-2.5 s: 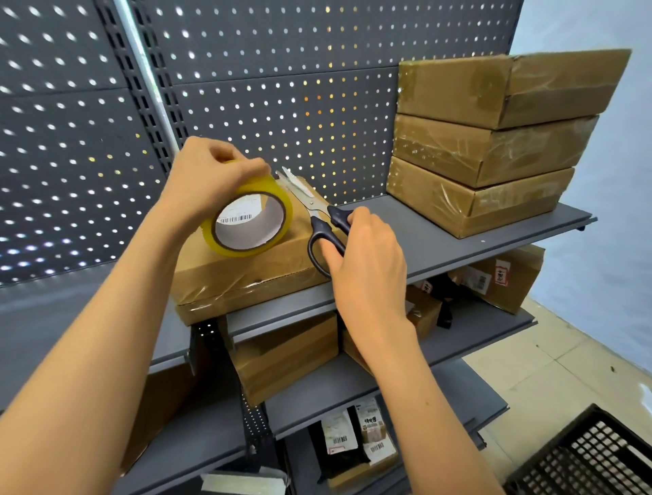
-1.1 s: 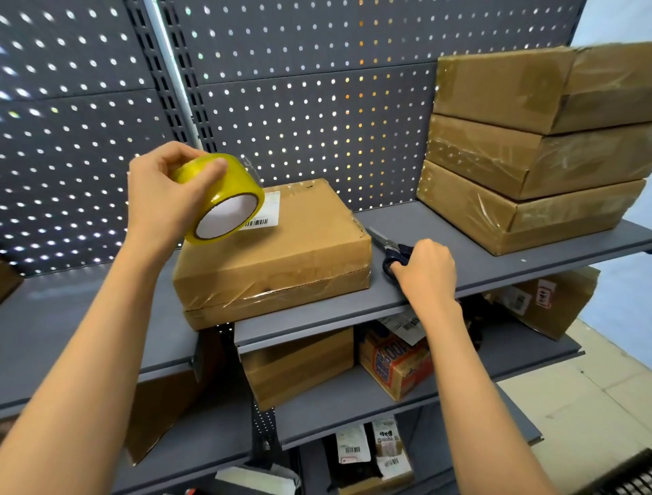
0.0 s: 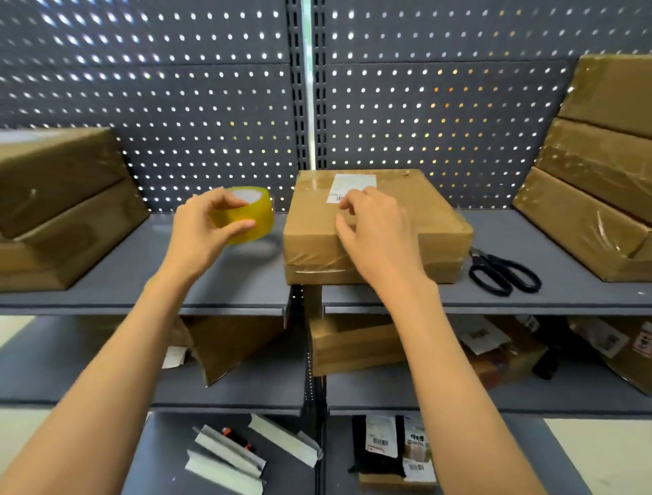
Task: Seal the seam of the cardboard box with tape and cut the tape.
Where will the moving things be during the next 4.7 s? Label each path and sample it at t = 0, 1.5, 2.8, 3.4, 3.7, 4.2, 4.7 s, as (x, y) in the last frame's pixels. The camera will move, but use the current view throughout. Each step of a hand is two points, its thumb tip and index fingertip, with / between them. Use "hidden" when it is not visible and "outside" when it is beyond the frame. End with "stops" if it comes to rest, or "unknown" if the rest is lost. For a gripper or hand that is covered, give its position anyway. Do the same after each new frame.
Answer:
yellow tape roll: (244, 213) (228, 247) stops
flat cardboard box with white barcode label: (375, 225) (375, 225) (375, 225) (373, 223) (376, 209) (390, 183) (394, 164)
left hand: (254, 223)/(245, 208) (466, 229)/(454, 213) (461, 214)/(430, 190) (311, 216)/(278, 209) (298, 218)/(296, 213) (311, 206)/(303, 200) (323, 195)/(317, 193)
right hand: (343, 203)/(342, 201) (471, 223)/(444, 209) (478, 219)/(444, 217) (445, 215)/(447, 209) (454, 226)/(456, 206) (481, 213)/(482, 183) (509, 158)/(514, 126)

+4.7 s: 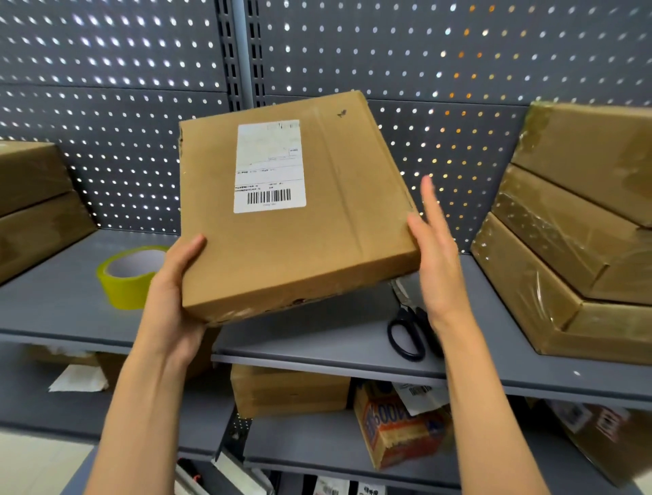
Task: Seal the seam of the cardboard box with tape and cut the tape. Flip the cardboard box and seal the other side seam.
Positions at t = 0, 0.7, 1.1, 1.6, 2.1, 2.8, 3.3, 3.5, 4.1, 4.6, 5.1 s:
yellow tape roll: (134, 276) (134, 276) (134, 276) (134, 276) (134, 276) (134, 276) (134, 276) (134, 276) (134, 276) (134, 276) (141, 263)
flat cardboard box with white barcode label: (293, 206) (306, 201) (302, 244) (296, 270) (298, 268) (317, 273) stops
left hand: (202, 235)/(214, 229) (217, 232)/(161, 232) (222, 262)/(213, 260) (218, 268)/(213, 269) (203, 285)/(212, 257) (198, 285)/(212, 265) (200, 286)/(208, 266) (198, 288)/(208, 267) (199, 289)/(206, 268) (188, 286)/(200, 264) (163, 276)/(161, 257)
right hand: (411, 210)/(425, 175) (369, 263)/(402, 216) (374, 266)/(385, 245) (370, 260)/(364, 262) (250, 271)/(255, 238) (217, 283)/(218, 268) (220, 278)/(217, 268) (220, 281)/(219, 268) (209, 286)/(211, 274) (209, 288)/(206, 276) (174, 260)/(164, 245)

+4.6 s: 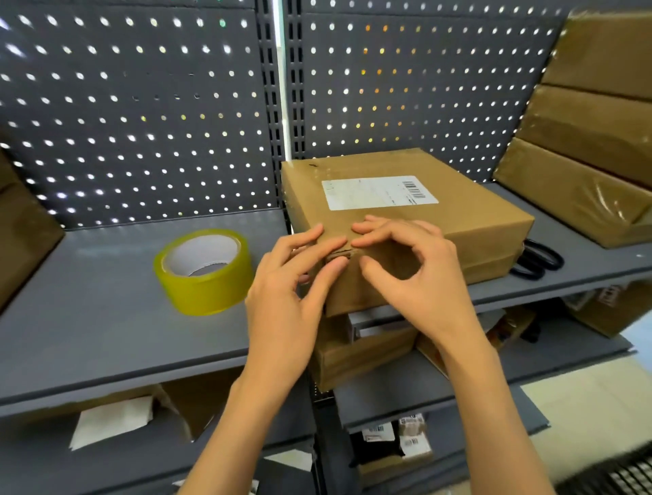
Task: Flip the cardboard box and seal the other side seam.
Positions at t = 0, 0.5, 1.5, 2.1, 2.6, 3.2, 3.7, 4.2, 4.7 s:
yellow tape roll: (205, 270) (209, 253) (294, 226) (332, 295) (316, 280) (280, 284) (305, 310) (288, 318) (296, 345)
left hand: (343, 257)/(347, 229) (254, 261)/(234, 241) (344, 226)/(342, 226) (425, 299)/(408, 290) (408, 285)/(376, 310) (363, 282)/(333, 326) (380, 323)/(352, 296) (330, 284)/(279, 289) (318, 295)/(275, 276)
right hand: (359, 256)/(350, 242) (319, 230)/(302, 214) (323, 181)/(295, 152) (377, 269)/(333, 205) (387, 253)/(361, 216) (337, 259)/(318, 223) (324, 239)/(315, 250) (329, 247)/(320, 257) (334, 277)/(343, 282)

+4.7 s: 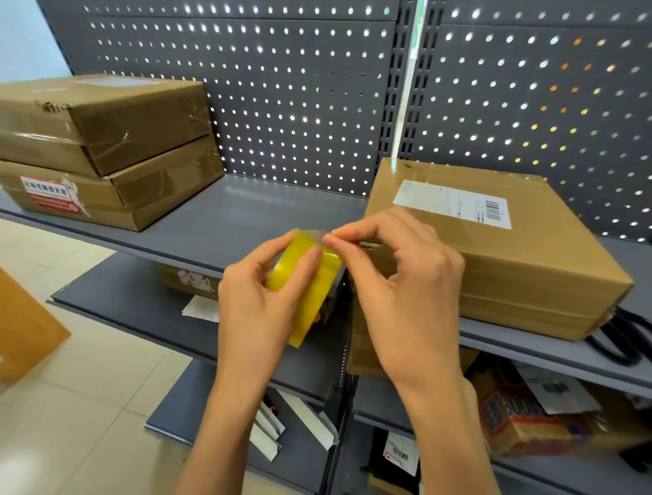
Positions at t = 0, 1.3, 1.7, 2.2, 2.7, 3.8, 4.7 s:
yellow tape roll: (304, 286) (366, 321) (369, 319) (366, 319) (370, 321) (370, 323) (368, 334)
left hand: (324, 250)/(308, 230) (377, 270)/(367, 239) (392, 262)/(376, 234) (392, 261)/(378, 226) (381, 264)/(376, 234) (394, 279)/(365, 235) (385, 281)/(385, 279)
right hand: (332, 236)/(337, 242) (396, 182)/(398, 186) (396, 186)/(397, 190) (394, 197)/(396, 198) (420, 178)/(413, 167) (362, 218)/(361, 195) (365, 215)/(368, 191)

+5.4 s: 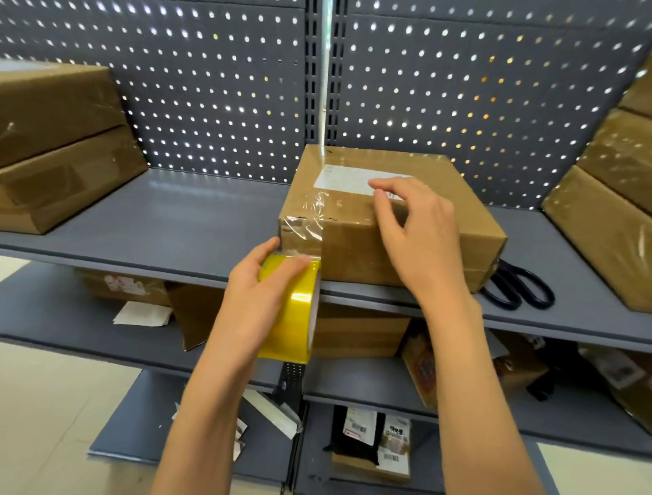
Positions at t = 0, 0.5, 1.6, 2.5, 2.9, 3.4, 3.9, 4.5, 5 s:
yellow tape roll: (287, 307) (309, 308) (314, 312) (320, 317) (324, 319) (321, 318) (317, 319) (357, 334) (410, 333)
dark-handled scissors: (509, 281) (505, 282) (534, 203) (429, 286) (403, 275) (404, 275) (400, 276) (441, 287) (574, 227)
left hand: (298, 247)/(280, 224) (341, 249)/(305, 226) (322, 251)/(308, 227) (327, 255)/(308, 228) (330, 257)/(316, 231) (326, 258)/(312, 235) (323, 260)/(306, 235) (372, 282)/(338, 242) (440, 282)/(398, 239)
right hand: (381, 188)/(367, 180) (525, 223)/(504, 244) (529, 214)/(547, 205) (430, 317)/(446, 292) (400, 296)/(415, 279) (400, 297)/(417, 284) (398, 298)/(413, 284) (444, 318)/(455, 296) (564, 247)/(597, 242)

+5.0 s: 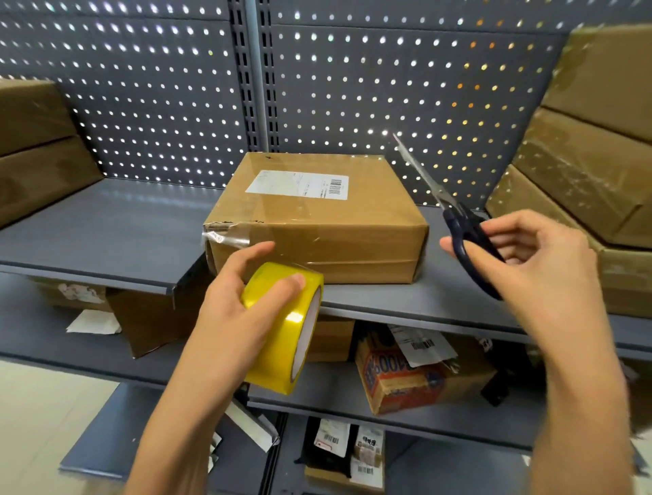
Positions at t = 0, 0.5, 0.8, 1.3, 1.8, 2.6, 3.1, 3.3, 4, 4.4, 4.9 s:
yellow tape roll: (283, 327) (325, 329) (329, 329) (338, 323) (288, 334) (228, 304) (216, 298) (209, 296) (219, 303) (218, 307) (224, 323)
dark-handled scissors: (456, 219) (457, 263) (450, 263) (458, 275) stops
left hand: (310, 275)/(282, 234) (359, 278)/(322, 225) (343, 282)/(327, 232) (360, 296)/(337, 222) (333, 317)/(286, 237) (246, 281)/(259, 293) (255, 254)/(246, 268) (231, 258)/(239, 268) (242, 268)/(249, 274) (234, 281)/(244, 280) (246, 287)/(249, 296)
right hand: (437, 238)/(469, 232) (468, 275)/(474, 267) (471, 273)/(473, 269) (375, 242)/(365, 274) (299, 270)/(287, 269) (236, 154)/(233, 154) (228, 172)/(227, 176) (229, 176)/(228, 181) (232, 162)/(223, 164) (213, 210)/(215, 189) (213, 208)/(217, 188)

